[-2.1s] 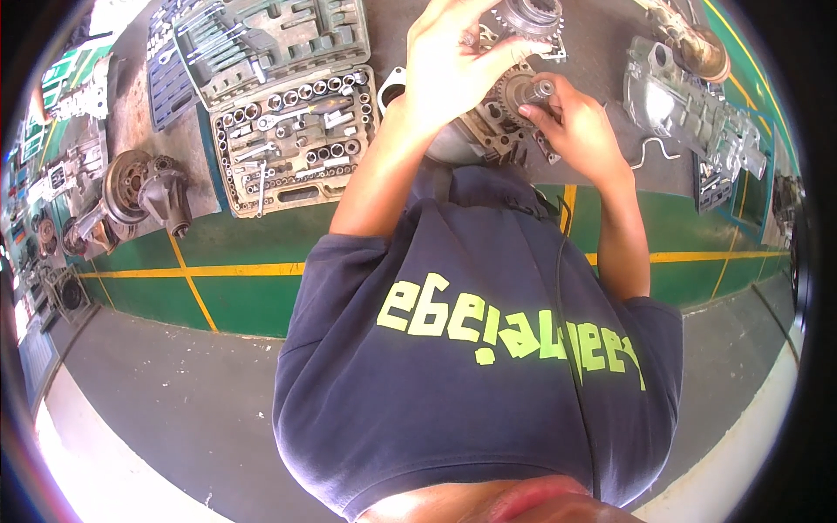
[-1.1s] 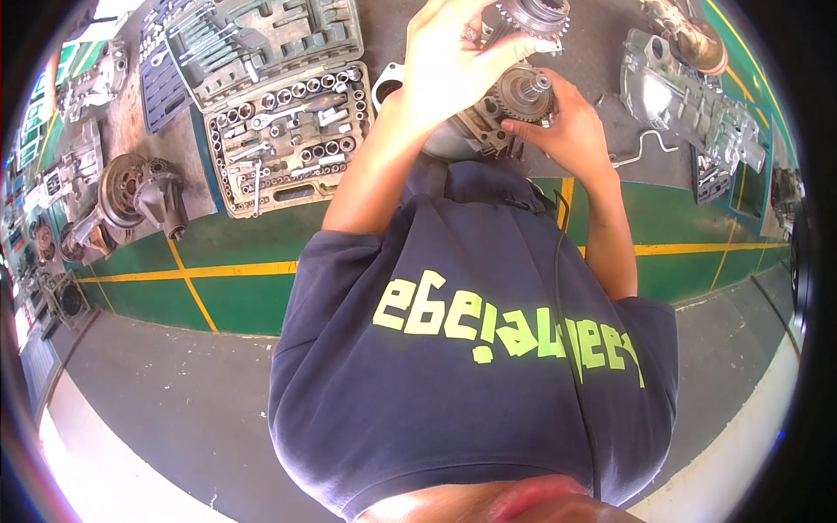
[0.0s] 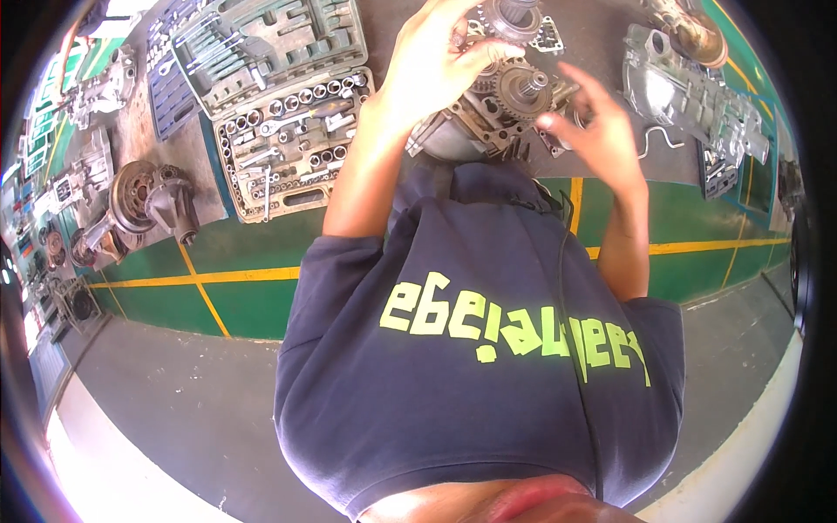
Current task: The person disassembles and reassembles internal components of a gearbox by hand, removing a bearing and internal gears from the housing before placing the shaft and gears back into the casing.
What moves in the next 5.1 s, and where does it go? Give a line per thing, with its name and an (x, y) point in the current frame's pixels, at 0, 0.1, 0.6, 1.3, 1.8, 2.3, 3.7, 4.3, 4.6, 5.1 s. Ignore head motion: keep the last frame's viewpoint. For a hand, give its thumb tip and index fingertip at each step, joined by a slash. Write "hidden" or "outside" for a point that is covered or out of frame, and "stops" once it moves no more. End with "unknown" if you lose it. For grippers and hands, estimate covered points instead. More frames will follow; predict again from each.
small steel gear with toothed hub: (513, 17) (513, 19) (503, 27) (484, 54) stops
left hand: (511, 52)/outside (511, 54)/outside (508, 64)/outside (481, 80)/(472, 37) (480, 75)/(473, 36) (478, 79)/(467, 37) (431, 113)/(434, 106) (463, 150)/(462, 142) (461, 158)/(462, 150) (450, 164)/(451, 156)
right hand: (543, 119)/(565, 68) (567, 90)/(586, 42) (513, 6)/outside (517, 6)/outside (517, 5)/outside (526, 21)/outside (591, 167)/(592, 166) (608, 157)/(612, 157) (608, 161)/(611, 156) (610, 164)/(613, 159)

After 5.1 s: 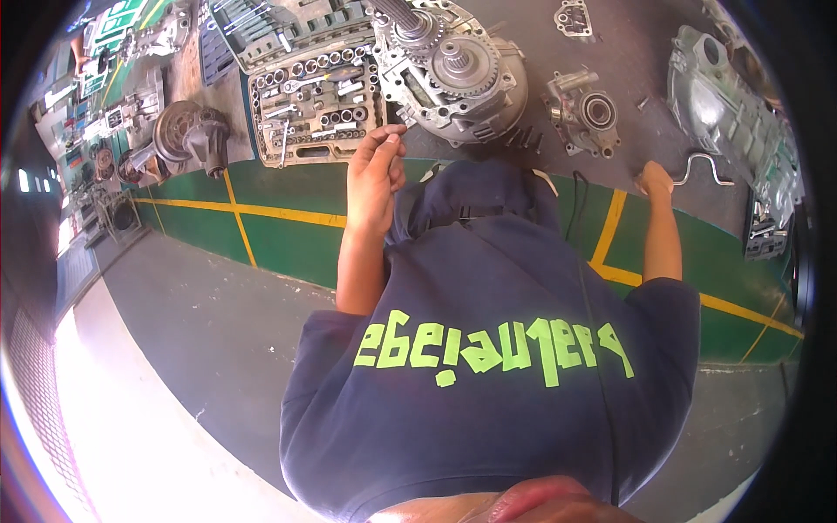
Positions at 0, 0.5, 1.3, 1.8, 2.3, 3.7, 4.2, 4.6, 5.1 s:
ball bearing: hidden (571, 79) (450, 41) stops
left hand: (393, 137)/(400, 129) (459, 107)/(456, 86) (453, 47)/(452, 34) (443, 36)/(460, 27) (409, 55)/(432, 54) (435, 140)/(449, 137) (386, 122)/(397, 115) (337, 103)/(335, 97) (331, 79)/(332, 76)
right hand: (643, 180)/(649, 175) (559, 93)/(582, 57) (462, 63)/(456, 16) (441, 63)/(483, 32) (476, 94)/(512, 48) (360, 22)/outside (399, 32)/outside (423, 31)/outside (507, 125)/(530, 96)

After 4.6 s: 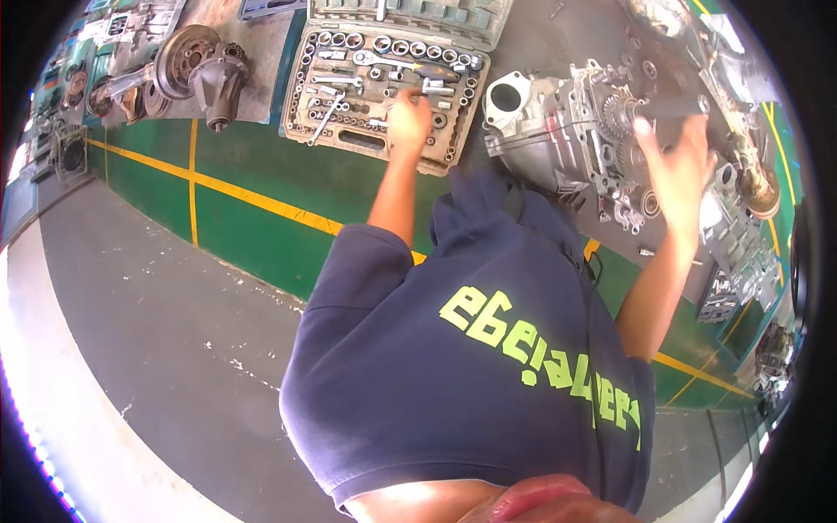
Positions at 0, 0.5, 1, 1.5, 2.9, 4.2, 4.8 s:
ball bearing: (669, 160) (669, 160) (669, 160) (669, 160) (670, 161) (596, 116) (729, 199)
ratchet wrench with grey and yellow handle: (408, 65) (409, 70) (398, 71) (399, 77) (696, 251) (668, 288) (679, 281)
left hand: (421, 101)/(415, 94) (400, 72)/(400, 69) (364, 68)/(365, 64) (371, 85)/(369, 75) (648, 180)/(644, 141) (593, 123)/(571, 103) (715, 170)/(711, 198)
right hand: (631, 121)/(696, 108) (633, 210)/(654, 196) (623, 212)/(635, 201) (621, 219)/(630, 209) (677, 254)/(703, 230) (654, 286)/(651, 285) (667, 277)/(664, 277)

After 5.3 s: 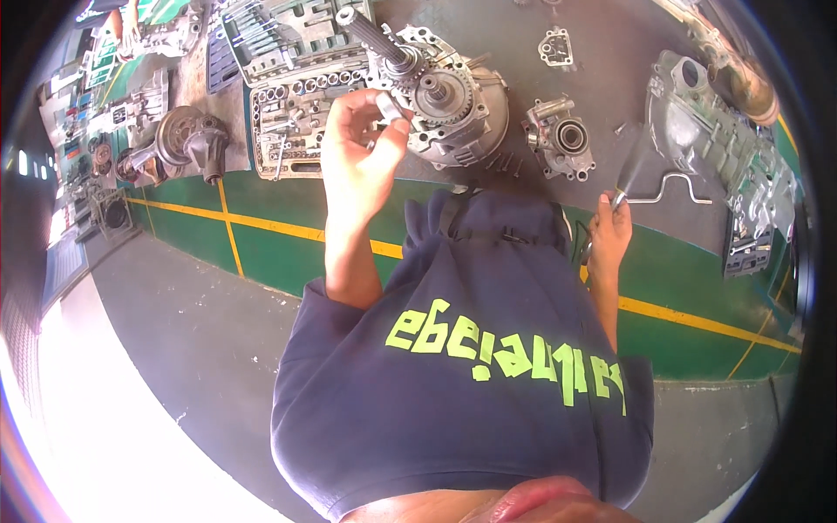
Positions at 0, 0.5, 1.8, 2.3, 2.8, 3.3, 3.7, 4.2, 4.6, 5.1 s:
ball bearing: (391, 110) (432, 78) (444, 84) (430, 82) (430, 82) (430, 82) (430, 82) (431, 81) (449, 84) (424, 79)
ratchet wrench with grey and yellow handle: (620, 196) (603, 191) (496, 122) (526, 123) (488, 116) (527, 126) (515, 133) (537, 136) (537, 157) (575, 158)
left hand: (404, 125)/(388, 98) (446, 95)/(420, 66) (454, 114)/(440, 73) (433, 100)/(425, 68) (377, 81)/(397, 82) (385, 86)/(398, 87) (397, 87)/(406, 86) (447, 107)/(422, 73) (480, 92)/(455, 64) (461, 87)/(418, 69)
right hand: (607, 198)/(605, 196) (590, 197)/(588, 186) (507, 135)/(480, 89) (528, 140)/(523, 98) (520, 146)/(504, 97) (515, 137)/(507, 87) (528, 145)/(527, 98) (534, 149)/(556, 97) (529, 170)/(539, 142) (563, 170)/(561, 152)

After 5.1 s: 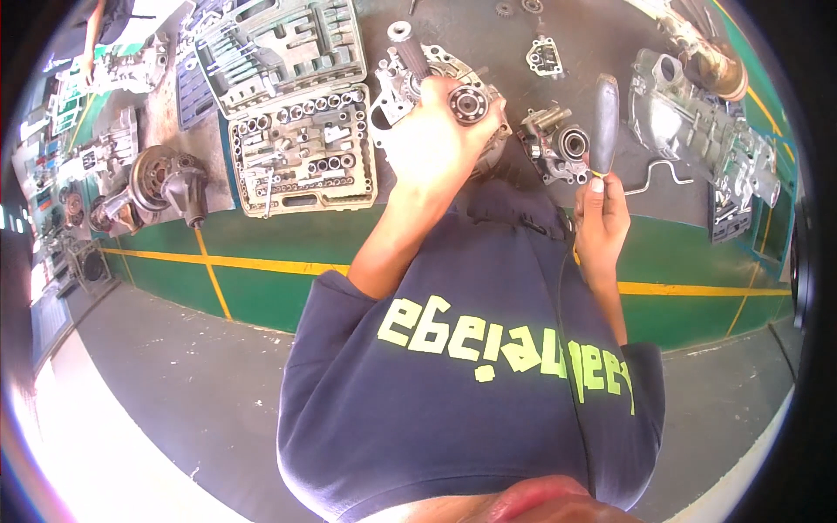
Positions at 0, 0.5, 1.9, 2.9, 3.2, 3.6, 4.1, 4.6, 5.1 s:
ball bearing: (468, 103) (488, 110) (455, 100) (520, 128) stops
ratchet wrench with grey and yellow handle: (599, 171) (575, 152) (491, 85) (537, 131) (536, 169) (530, 177) (545, 165) (539, 165) (565, 157)
left hand: (499, 110)/(450, 91) (507, 128)/(477, 89) (453, 102)/(461, 102) (443, 106)/(467, 112) (449, 122)/(457, 115) (442, 138)/(424, 122) (435, 138)/(408, 126) (439, 137)/(413, 127) (443, 136)/(418, 128)
right hand: (591, 183)/(585, 166) (563, 159)/(558, 157) (464, 97)/(459, 92) (532, 147)/(513, 133) (538, 190)/(534, 154) (524, 233)/(526, 178) (540, 217)/(548, 169) (540, 225)/(544, 171) (556, 202)/(559, 171)

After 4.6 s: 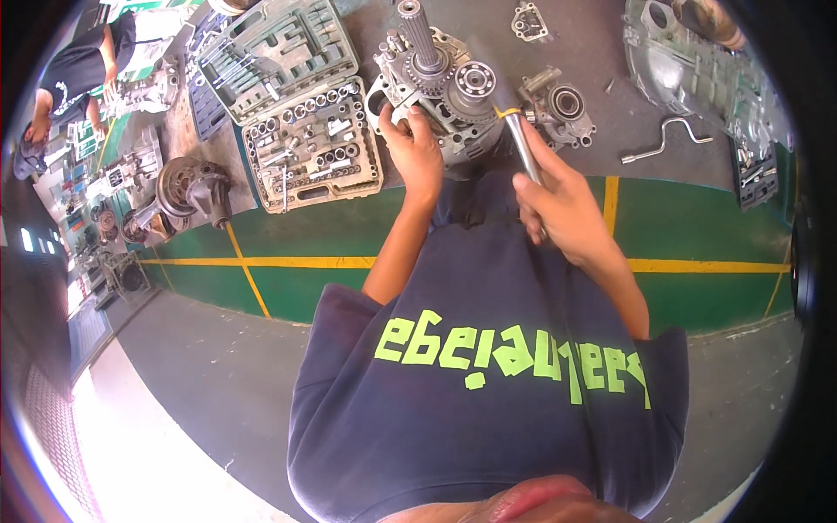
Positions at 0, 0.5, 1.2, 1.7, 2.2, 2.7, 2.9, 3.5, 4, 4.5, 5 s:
ball bearing: (475, 80) (475, 80) (475, 80) (475, 80) (380, 89) (476, 151) (557, 149) (453, 182) (309, 170) (272, 144) hidden
ratchet wrench with grey and yellow handle: (510, 118) (546, 110) (591, 104) (575, 100) (576, 119) (626, 157) (623, 168) (607, 131) (611, 145) hidden hidden
left hand: (415, 110)/(393, 105) (418, 108)/(398, 105) (417, 110)/(393, 104) (416, 110)/(390, 105) (407, 93)/(377, 83) (443, 133)/(472, 156) (538, 151)/(528, 162) (453, 180)/(448, 193) (332, 156)/(337, 161) (298, 132)/(300, 137) (293, 134)/(296, 139)
right hand: (518, 180)/(520, 124) (542, 157)/(546, 127) (563, 138)/(560, 121) (559, 149)/(572, 113) (561, 167)/(574, 134) (610, 187)/(622, 169) (605, 191)/(617, 178) (593, 156)/(610, 139) (601, 174)/(620, 175) (551, 235)/(561, 235) (543, 211)/(554, 208)

